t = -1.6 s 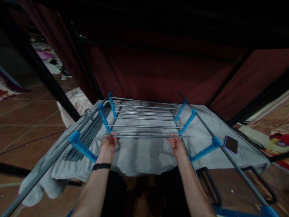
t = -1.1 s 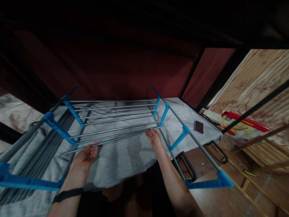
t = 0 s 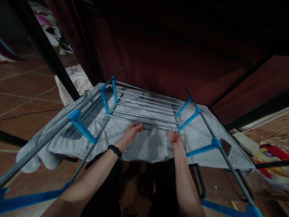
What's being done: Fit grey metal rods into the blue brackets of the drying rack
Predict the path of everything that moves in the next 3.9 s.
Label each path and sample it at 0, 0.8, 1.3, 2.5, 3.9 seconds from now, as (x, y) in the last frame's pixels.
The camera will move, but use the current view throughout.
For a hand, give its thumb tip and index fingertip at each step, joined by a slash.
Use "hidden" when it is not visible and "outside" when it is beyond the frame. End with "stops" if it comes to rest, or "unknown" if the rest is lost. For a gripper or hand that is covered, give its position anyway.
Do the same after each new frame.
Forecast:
left hand: (143, 125)/(142, 124) (142, 122)/(142, 123) (120, 117)/(117, 117) (118, 122)/(123, 117) (109, 126)/(113, 122)
right hand: (174, 132)/(175, 131) (175, 134)/(176, 133) (177, 135)/(178, 134) (179, 137)/(181, 134) (183, 135)/(187, 133)

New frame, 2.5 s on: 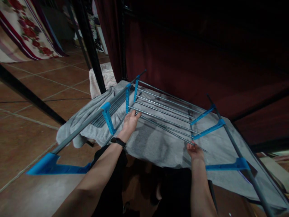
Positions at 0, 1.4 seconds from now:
left hand: (136, 118)/(140, 114) (128, 121)/(131, 118)
right hand: (193, 145)/(195, 143) (197, 144)/(203, 143)

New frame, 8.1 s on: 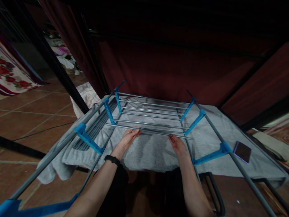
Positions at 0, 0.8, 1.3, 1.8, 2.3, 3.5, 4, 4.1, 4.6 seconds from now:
grey metal rod: (148, 131) (146, 109) (157, 120) (150, 137) (147, 126) (146, 125) (147, 124) (147, 124) (147, 121)
left hand: (139, 130)/(139, 129) (154, 110)/(152, 101) (166, 119)/(166, 116) (162, 134)/(163, 132) (146, 128)/(146, 126) (137, 124)/(140, 125) (136, 124)/(139, 124) (135, 124)/(138, 124) (135, 123)/(135, 121)
right hand: (173, 135)/(174, 135) (168, 132)/(166, 134) (172, 131)/(171, 132) (176, 128)/(176, 126) (178, 124)/(178, 125) (180, 127)/(181, 126) (179, 125)/(180, 124) (178, 124)/(179, 124) (177, 119)/(177, 121)

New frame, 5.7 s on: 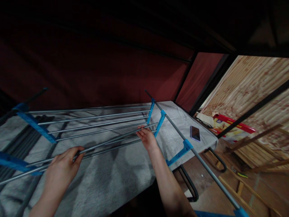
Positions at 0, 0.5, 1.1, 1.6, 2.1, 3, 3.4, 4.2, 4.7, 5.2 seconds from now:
grey metal rod: (106, 143) (106, 143) (107, 142) (107, 141) (107, 140) (103, 137) (96, 141) (95, 138) (99, 136) (103, 138)
left hand: (82, 153)/(82, 150) (83, 152)/(83, 149) (85, 152)/(85, 149) (88, 151)/(87, 147) (87, 149)/(86, 143) (88, 144)/(87, 141) (87, 146)/(89, 142) (83, 146)/(85, 140) (0, 161)/outside outside
right hand: (141, 128)/(143, 127) (143, 129)/(144, 128) (143, 130)/(145, 128) (158, 129)/(159, 128) (157, 128)/(161, 120) (157, 129)/(163, 122) (155, 131)/(163, 124) (113, 139)/(106, 134) (115, 138)/(105, 133) (117, 138)/(105, 134)

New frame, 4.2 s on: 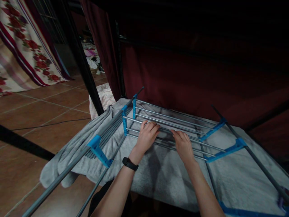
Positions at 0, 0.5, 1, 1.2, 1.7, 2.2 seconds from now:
left hand: (159, 132)/(161, 128) (128, 120)/(121, 115) (126, 117)/(126, 115) (123, 115)/(124, 114) (126, 115)/(124, 113) (125, 116)/(123, 114)
right hand: (176, 138)/(171, 131) (177, 137)/(171, 130) (178, 139)/(170, 130) (178, 139)/(170, 131) (147, 127)/(143, 121) (145, 126)/(139, 120)

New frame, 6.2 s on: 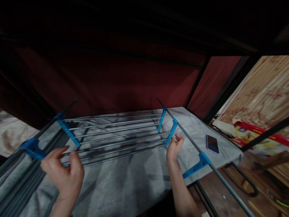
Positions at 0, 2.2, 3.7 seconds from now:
left hand: (76, 154)/(70, 144) (136, 114)/(137, 114) unknown
right hand: (173, 138)/(176, 135) (162, 113)/(162, 110) (138, 117)/(132, 114)

